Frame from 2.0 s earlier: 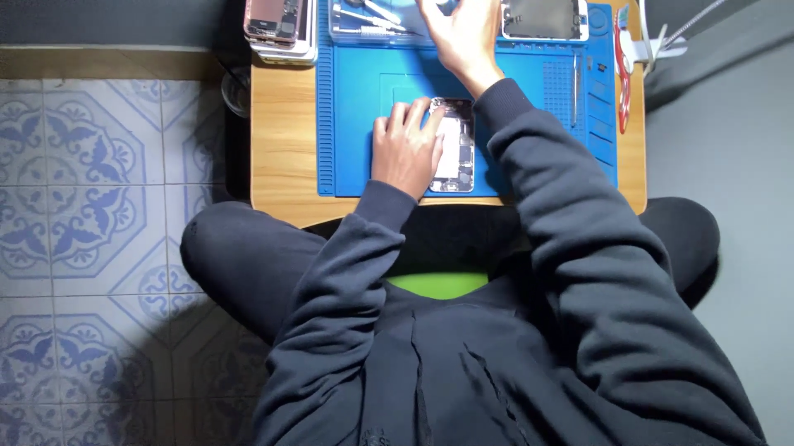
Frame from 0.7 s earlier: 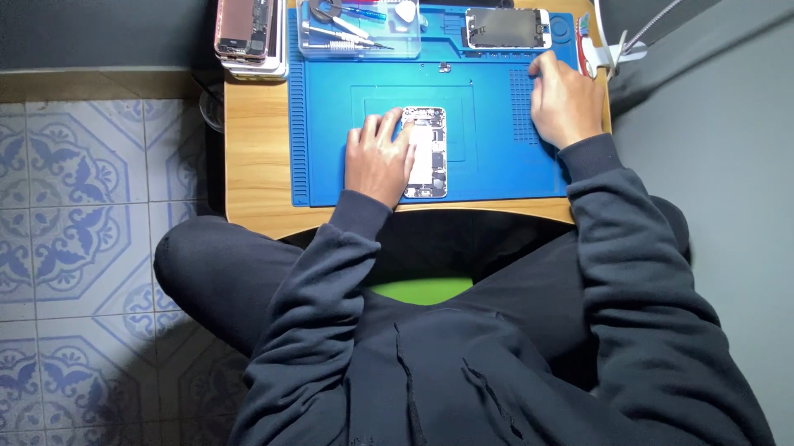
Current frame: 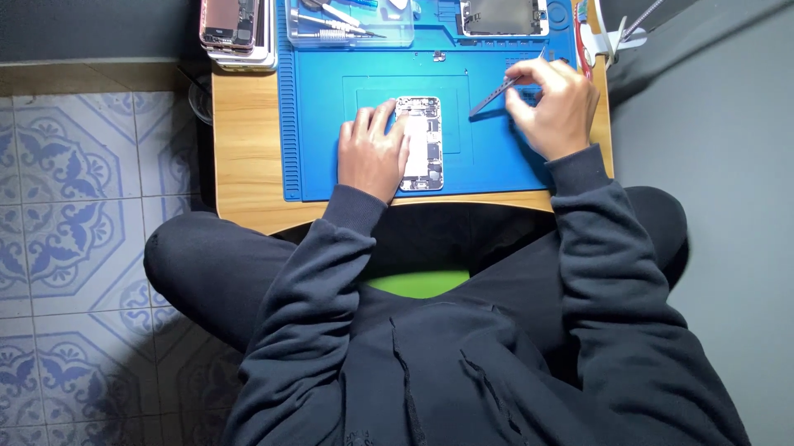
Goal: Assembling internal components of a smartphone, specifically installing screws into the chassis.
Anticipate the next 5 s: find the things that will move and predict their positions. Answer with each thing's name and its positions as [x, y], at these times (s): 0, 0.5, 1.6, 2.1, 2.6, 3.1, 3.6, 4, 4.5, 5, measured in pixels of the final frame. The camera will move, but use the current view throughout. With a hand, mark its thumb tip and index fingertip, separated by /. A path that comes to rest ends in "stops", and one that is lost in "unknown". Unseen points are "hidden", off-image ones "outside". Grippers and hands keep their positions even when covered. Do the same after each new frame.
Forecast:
metal tweezers: [499, 90] [497, 88] [462, 69] [406, 65] [405, 66] [404, 68] [403, 68] [467, 105] [455, 135] [455, 137]
right hand: [513, 83]/[509, 74] [480, 93]/[483, 93] [440, 69]/[438, 72] [386, 72]/[385, 76] [384, 72]/[386, 75] [383, 73]/[385, 76] [385, 73]/[386, 77] [438, 105]/[434, 104] [435, 133]/[434, 130] [436, 134]/[436, 132]

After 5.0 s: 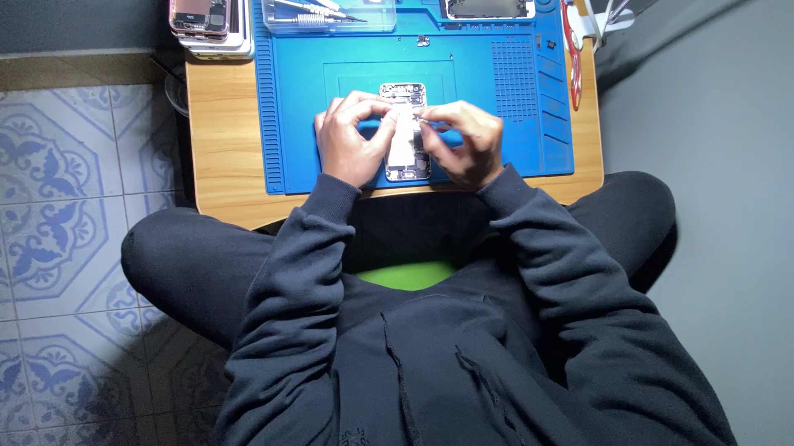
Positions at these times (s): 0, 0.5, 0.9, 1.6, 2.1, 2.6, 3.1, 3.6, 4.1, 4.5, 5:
metal tweezers: [439, 125] [459, 116] [440, 125] [441, 126] [445, 115] [431, 87] stops
left hand: [394, 116]/[392, 120] [394, 114]/[397, 112] [398, 108]/[401, 104] [401, 109]/[400, 107] [398, 110]/[396, 107] [393, 122]/[386, 108] stops
right hand: [420, 122]/[420, 120] [433, 109]/[434, 111] [429, 122]/[424, 126] [429, 126]/[426, 126] [427, 113]/[429, 108] [409, 89]/[409, 93] stops

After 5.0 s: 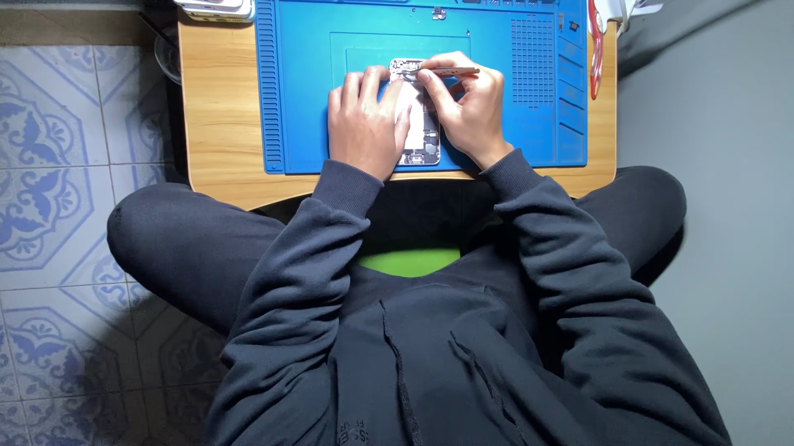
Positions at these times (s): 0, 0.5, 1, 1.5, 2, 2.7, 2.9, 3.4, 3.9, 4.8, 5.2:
metal tweezers: [448, 72] [528, 47] [557, 32] [553, 28] [546, 51] stops
blue precision screwdriver: hidden hidden hidden hidden outside outside outside [456, 41] [446, 39] [419, 41] [418, 44]
right hand: [424, 70]/[424, 70] [522, 37]/[519, 22] [559, 36]/[561, 16] [547, 44]/[554, 23] outside outside outside [453, 41]/[463, 26] [433, 52]/[459, 18] [405, 57]/[430, 27] [404, 57]/[429, 27]

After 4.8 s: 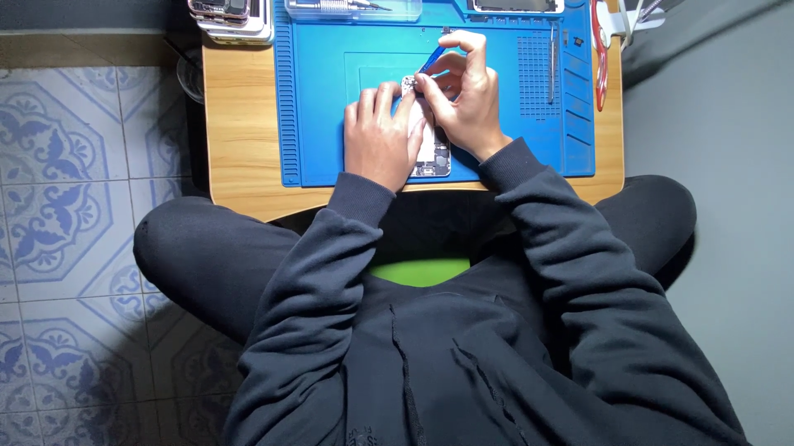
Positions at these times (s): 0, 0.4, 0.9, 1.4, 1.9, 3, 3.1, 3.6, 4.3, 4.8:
blue precision screwdriver: [431, 61] [430, 63] [425, 68] [417, 64] [416, 61] [411, 64] [411, 65] [413, 70] [415, 69] [418, 76]
right hand: [417, 75]/[441, 47] [416, 75]/[440, 47] [416, 80]/[435, 55] [413, 75]/[421, 47] [415, 63]/[417, 46] [409, 60]/[411, 56] [415, 54]/[414, 51] [411, 53]/[422, 61] [410, 56]/[418, 55] [410, 64]/[423, 65]

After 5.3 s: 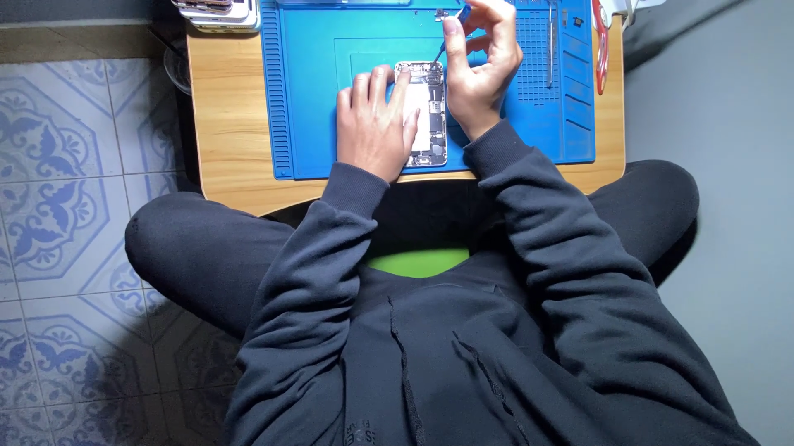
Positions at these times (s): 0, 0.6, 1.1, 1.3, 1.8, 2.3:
metal tweezers: [551, 48] [551, 48] [551, 48] [551, 48] [551, 48] [554, 26]
blue precision screwdriver: [452, 32] outside outside outside outside hidden
right hand: [452, 21]/[468, 3] outside unknown

